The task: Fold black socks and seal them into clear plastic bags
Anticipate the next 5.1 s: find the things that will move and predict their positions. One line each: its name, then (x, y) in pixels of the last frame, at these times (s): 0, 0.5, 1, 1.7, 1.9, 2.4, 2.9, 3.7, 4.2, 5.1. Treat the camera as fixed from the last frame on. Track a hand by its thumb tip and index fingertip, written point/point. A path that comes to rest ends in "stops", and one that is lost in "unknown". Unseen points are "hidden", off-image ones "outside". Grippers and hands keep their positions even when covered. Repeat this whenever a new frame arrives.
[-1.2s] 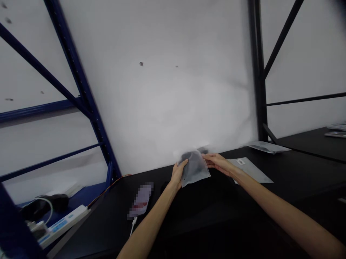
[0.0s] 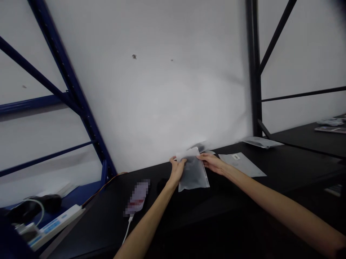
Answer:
clear plastic bag containing black socks: (192, 170) (189, 174) (194, 177) (181, 168) (188, 169) (191, 162) (192, 148) (195, 146) stops
black socks: (185, 194) (185, 194) (185, 194) (185, 194) (185, 194) (185, 194) (185, 194) (185, 194) (185, 194) (195, 186)
left hand: (185, 159)/(178, 156) (195, 153)/(195, 158) (198, 151)/(199, 154) (175, 143)/(177, 146) (189, 143)/(190, 145) (185, 144)/(189, 141) (176, 152)/(180, 151) (185, 156)/(186, 155) (186, 160)/(186, 155) unknown
right hand: (196, 157)/(199, 158) (194, 162)/(198, 161) (199, 152)/(204, 156) (191, 172)/(197, 173) (191, 167)/(196, 173) (194, 156)/(201, 165) (197, 149)/(198, 151) (200, 146)/(199, 154) (199, 156)/(204, 163) (213, 164)/(210, 161)

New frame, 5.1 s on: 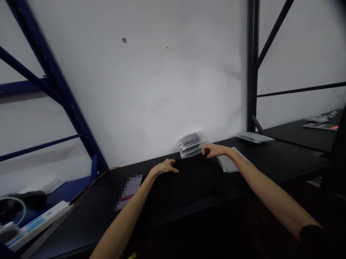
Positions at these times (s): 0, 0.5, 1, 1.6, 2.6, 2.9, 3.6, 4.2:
black socks: (188, 180) (184, 187) (185, 190) (185, 189) (188, 179) (192, 181) (192, 183) (187, 171)
right hand: (207, 158)/(204, 156) (210, 163)/(202, 163) (202, 164)/(206, 167) (227, 206)/(212, 193) (216, 176)/(220, 174) (221, 176)/(219, 175) (221, 178)/(217, 175) (213, 154)/(215, 152)

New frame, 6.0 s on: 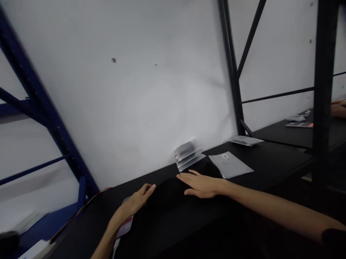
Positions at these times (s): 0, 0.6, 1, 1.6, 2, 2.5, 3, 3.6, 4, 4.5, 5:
black socks: (183, 183) (180, 187) (184, 182) (188, 183) (188, 178) (179, 182) (176, 177) (183, 183) stops
clear plastic bag with barcode label: (230, 165) (230, 165) (230, 165) (230, 165) (230, 165) (230, 165) (230, 165) (230, 165) (236, 158) (173, 152) (167, 167)
left hand: (154, 188)/(153, 191) (154, 180)/(152, 176) (171, 175)/(171, 170) (182, 181)/(186, 172) (172, 169)/(175, 165) (174, 187)/(171, 179) (169, 176)/(163, 163) (188, 190)/(191, 179) (174, 171)/(179, 169) (163, 165)/(163, 158) (166, 169)/(166, 165)
right hand: (185, 195)/(176, 178) (163, 214)/(156, 200) (181, 187)/(177, 189) (185, 170)/(183, 180) (183, 180)/(186, 187) (183, 177)/(185, 186) (183, 177)/(181, 178) (211, 158)/(218, 154) (221, 155)/(223, 151) (181, 147)/(179, 147) (169, 167)/(168, 168)

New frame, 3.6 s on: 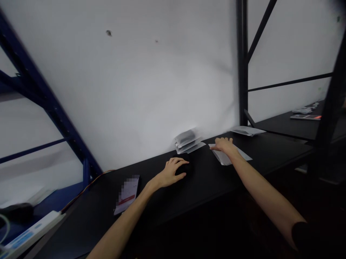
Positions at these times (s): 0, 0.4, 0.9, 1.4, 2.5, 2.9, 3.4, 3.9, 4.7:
black socks: (182, 167) (182, 167) (182, 167) (182, 167) (181, 168) (180, 168) (183, 162) stops
clear plastic bag with barcode label: (230, 154) (236, 147) (173, 137) (167, 151) (166, 152) (167, 152) (169, 155) (164, 161) (170, 165)
left hand: (186, 174)/(190, 164) (174, 156)/(178, 155) (163, 149)/(162, 143) (166, 154)/(166, 150) (162, 156)/(164, 156) (163, 156)/(165, 155) (168, 163)/(170, 160) (168, 168)/(178, 160) (171, 167)/(179, 159)
right hand: (210, 146)/(217, 142) (220, 144)/(222, 140) (181, 134)/(179, 134) (168, 153)/(167, 153) (184, 173)/(173, 165) (190, 166)/(176, 168) (191, 160)/(196, 157) (185, 160)/(191, 163) (176, 153)/(176, 158)

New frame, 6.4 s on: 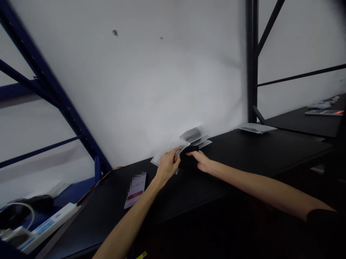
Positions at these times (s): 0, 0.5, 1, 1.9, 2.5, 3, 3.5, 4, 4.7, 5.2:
black socks: (189, 158) (187, 159) (188, 158) (184, 152) (182, 153) (181, 157) (183, 157) (178, 158) (180, 163) (178, 170)
clear plastic bag with barcode label: (169, 152) (170, 150) (176, 149) (173, 151) (180, 157) (180, 160) (184, 162) (178, 162) (181, 167) (177, 174)
left hand: (179, 156)/(183, 150) (178, 156)/(183, 150) (182, 157)/(187, 151) (184, 160)/(190, 154) (183, 159)/(186, 152) (170, 147)/(174, 145) (180, 155)/(180, 150) (177, 153)/(175, 151) (180, 157)/(178, 155) (181, 148)/(180, 148)
right hand: (187, 155)/(187, 152) (183, 155)/(182, 154) (187, 153)/(187, 150) (183, 157)/(183, 154) (180, 156)/(180, 155) (179, 157)/(176, 154) (181, 161)/(177, 159) (186, 160)/(182, 158) (189, 146)/(190, 146) (186, 152)/(188, 152)

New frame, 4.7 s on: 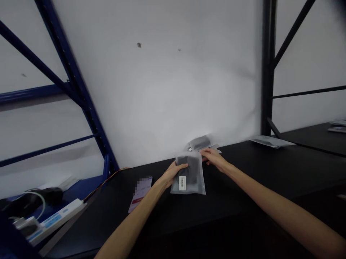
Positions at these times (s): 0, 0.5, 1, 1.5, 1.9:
black socks: (188, 170) (185, 177) (187, 179) (188, 175) (180, 173)
clear plastic bag with barcode label: (188, 173) (184, 181) (186, 180) (186, 174) (179, 174)
left hand: (188, 163)/(187, 161) (190, 154)/(189, 154) (197, 154)/(197, 159) (192, 149)/(193, 152) (181, 147)/(182, 150)
right hand: (199, 153)/(199, 153) (195, 159)/(196, 159) (198, 156)/(199, 158) (194, 163)/(197, 164) (193, 187)/(195, 186)

